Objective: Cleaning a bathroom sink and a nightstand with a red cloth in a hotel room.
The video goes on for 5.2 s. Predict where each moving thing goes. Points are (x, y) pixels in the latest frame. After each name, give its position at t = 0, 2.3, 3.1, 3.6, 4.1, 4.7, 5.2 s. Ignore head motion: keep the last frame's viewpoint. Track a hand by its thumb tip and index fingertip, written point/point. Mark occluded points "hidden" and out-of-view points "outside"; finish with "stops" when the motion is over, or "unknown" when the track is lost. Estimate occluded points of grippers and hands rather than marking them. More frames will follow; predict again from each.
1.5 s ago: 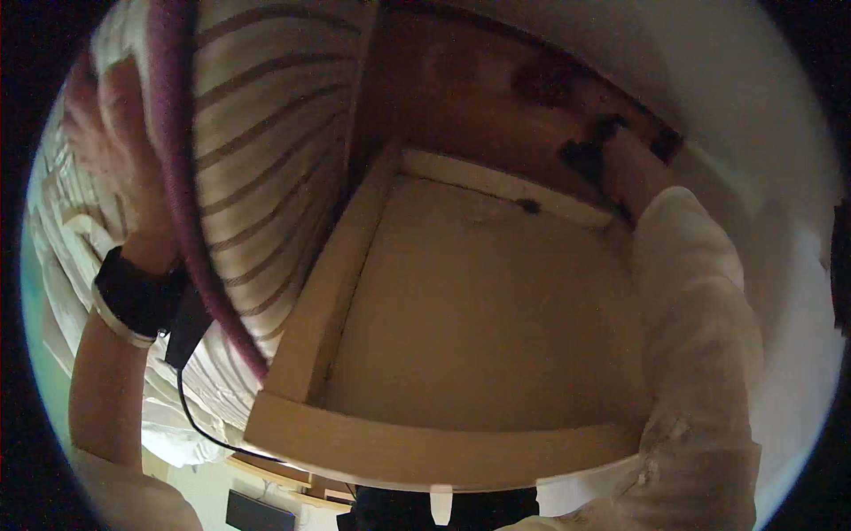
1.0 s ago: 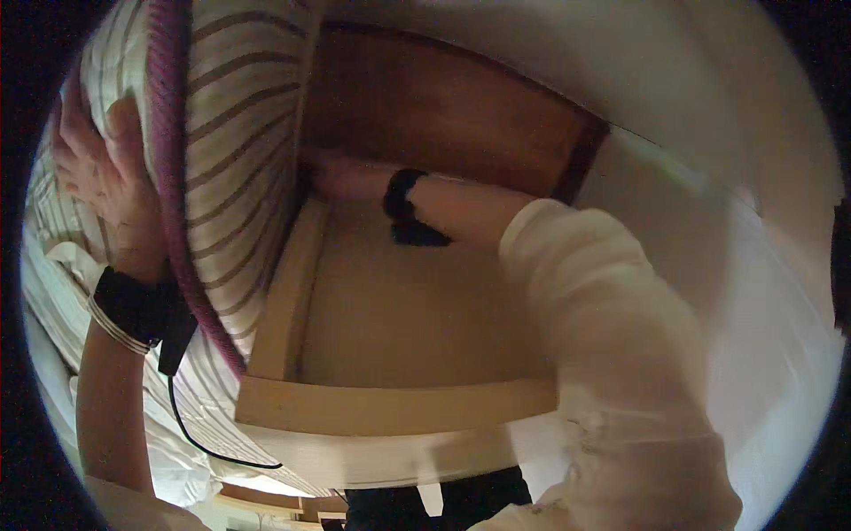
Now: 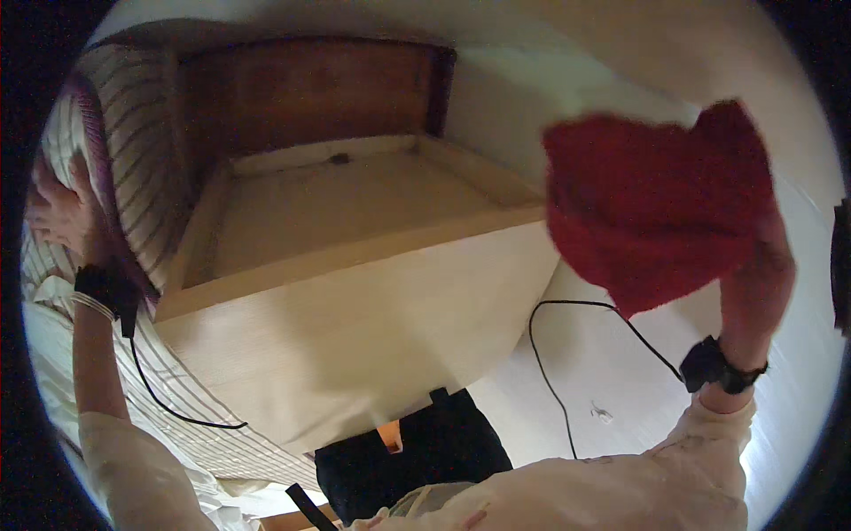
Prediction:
red cloth: (654, 206) (250, 203) (250, 187) (222, 160) (217, 239) (375, 224) (536, 187)
right hand: (764, 215)/(744, 162) (244, 198)/(240, 198) (238, 184)/(240, 189) (203, 145)/(201, 160) (230, 246)/(213, 232) (424, 289)/(395, 267) (557, 210)/(557, 191)

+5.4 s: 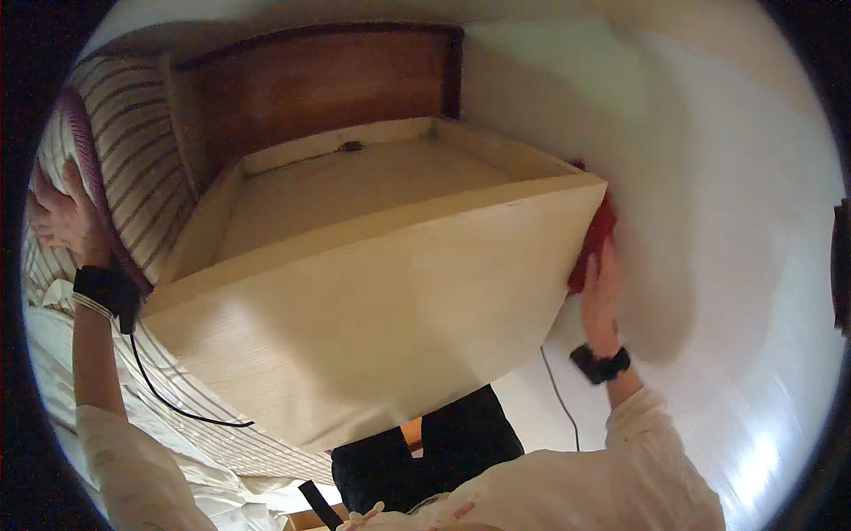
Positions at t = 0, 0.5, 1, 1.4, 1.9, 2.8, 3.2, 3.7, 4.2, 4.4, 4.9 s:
red cloth: (594, 239) (566, 306) (508, 370) (486, 372) (492, 359) (487, 303) (540, 435) outside outside outside hidden
light wooden nightstand: (379, 279) (379, 279) (385, 270) (389, 270) (413, 242) (479, 214) outside stops
right hand: (591, 259)/(604, 236) (542, 326)/(563, 310) (523, 353)/(531, 339) (507, 350)/(494, 341) (518, 329)/(502, 320) (529, 273)/(505, 258) (589, 434)/(567, 405) outside outside outside unknown

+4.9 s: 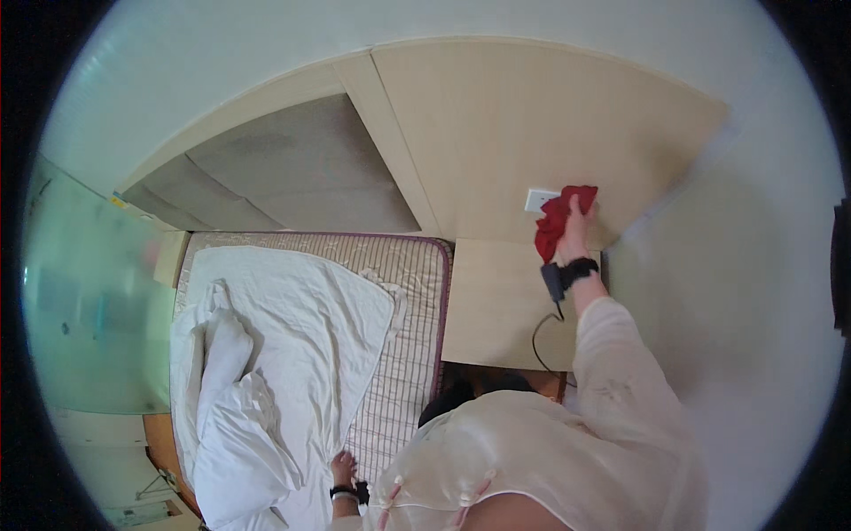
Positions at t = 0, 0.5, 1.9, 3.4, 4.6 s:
red cloth: (558, 216) (454, 238) (505, 263) (462, 357) (590, 357)
left hand: (352, 451)/(353, 449) (339, 451)/(340, 447) (404, 506)/(403, 506) (395, 452)/(393, 451) (437, 500)/(434, 496)
right hand: (576, 196)/(585, 200) (480, 222)/(483, 221) (497, 269)/(501, 251) (462, 370)/(449, 358) (583, 346)/(590, 329)

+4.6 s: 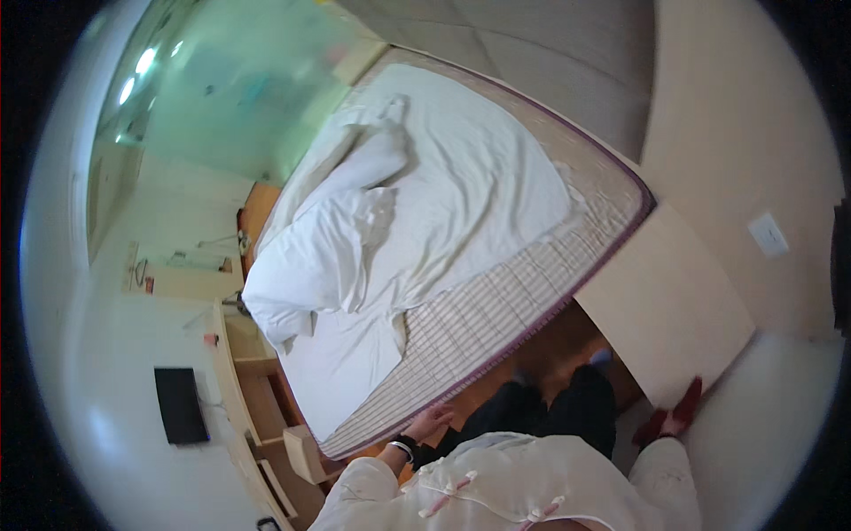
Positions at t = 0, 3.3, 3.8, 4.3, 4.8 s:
red cloth: (672, 412) (312, 467) (294, 467) (271, 419) (271, 387)
left hand: (453, 415)/(454, 409) outside (204, 522)/(194, 519) (182, 472)/(173, 469) (166, 434)/(159, 431)
right hand: (677, 396)/(693, 388) (310, 471)/(314, 464) (291, 469)/(293, 461) (268, 421)/(271, 413) (267, 385)/(270, 380)

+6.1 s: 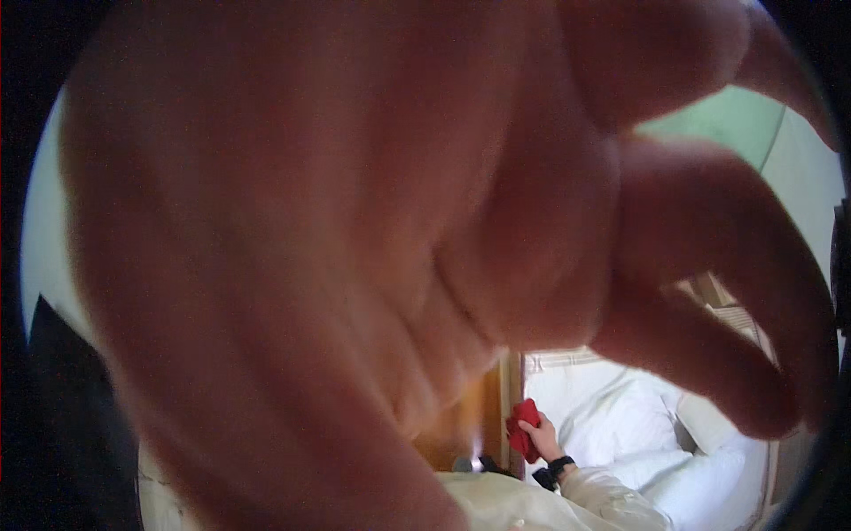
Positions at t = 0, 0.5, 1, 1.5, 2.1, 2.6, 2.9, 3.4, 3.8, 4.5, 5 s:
red cloth: (524, 429) (515, 347) (520, 310) (525, 236) (527, 193) (543, 182) (563, 176) (581, 184) (613, 150) (589, 95) (581, 89)
left hand: (623, 411)/(518, 28) (413, 211)/(426, 164) (406, 196)/(403, 180) (371, 229)/(356, 229) (426, 154)/(421, 154) (492, 141)/(491, 138) (507, 136)/(504, 134) (555, 136)/(556, 135) (565, 129)/(563, 126) (585, 100)/(580, 95) (581, 87)/(578, 88)
right hand: (521, 423)/(529, 414) (516, 343)/(525, 341) (518, 304)/(531, 307) (522, 231)/(532, 236) (525, 188)/(535, 195) (542, 179)/(550, 185) (565, 173)/(570, 179) (585, 181)/(588, 187) (615, 147)/(618, 151) (591, 89)/(588, 90) (585, 88)/(583, 89)

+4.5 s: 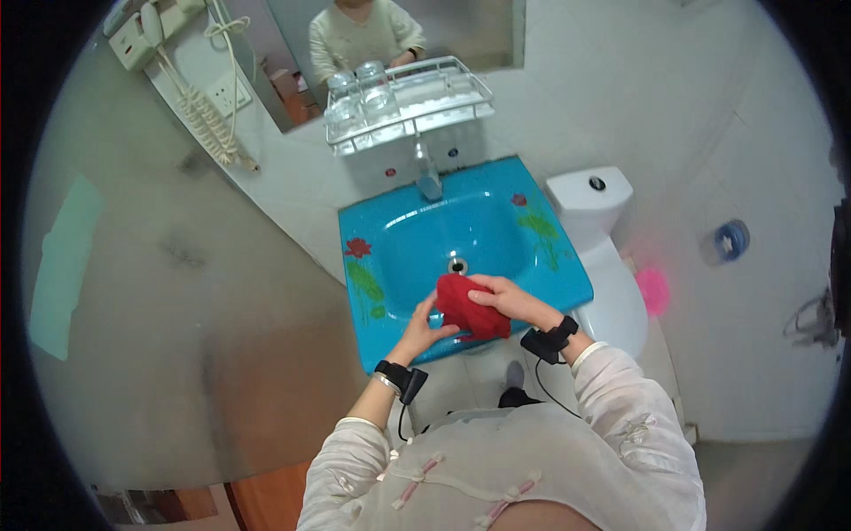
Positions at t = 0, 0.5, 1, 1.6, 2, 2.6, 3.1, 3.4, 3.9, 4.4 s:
red cloth: (469, 307) (438, 266) (438, 258) (442, 250) (446, 259) (433, 272) (434, 269) (433, 265) (442, 234) (438, 231)
left hand: (455, 329)/(441, 293) (432, 270)/(429, 259) (429, 250)/(431, 246) (430, 223)/(437, 228) (437, 233)/(444, 238) (427, 255)/(429, 260) (430, 248)/(432, 254) (432, 244)/(433, 248) (441, 217)/(443, 214) (417, 234)/(423, 233)
right hand: (472, 294)/(462, 283) (464, 208)/(461, 201) (429, 184)/(418, 171) (450, 197)/(438, 188) (448, 194)/(443, 184) (436, 191)/(441, 190) (431, 188)/(435, 188) (434, 190)/(436, 189) (461, 202)/(457, 224) (458, 198)/(454, 206)

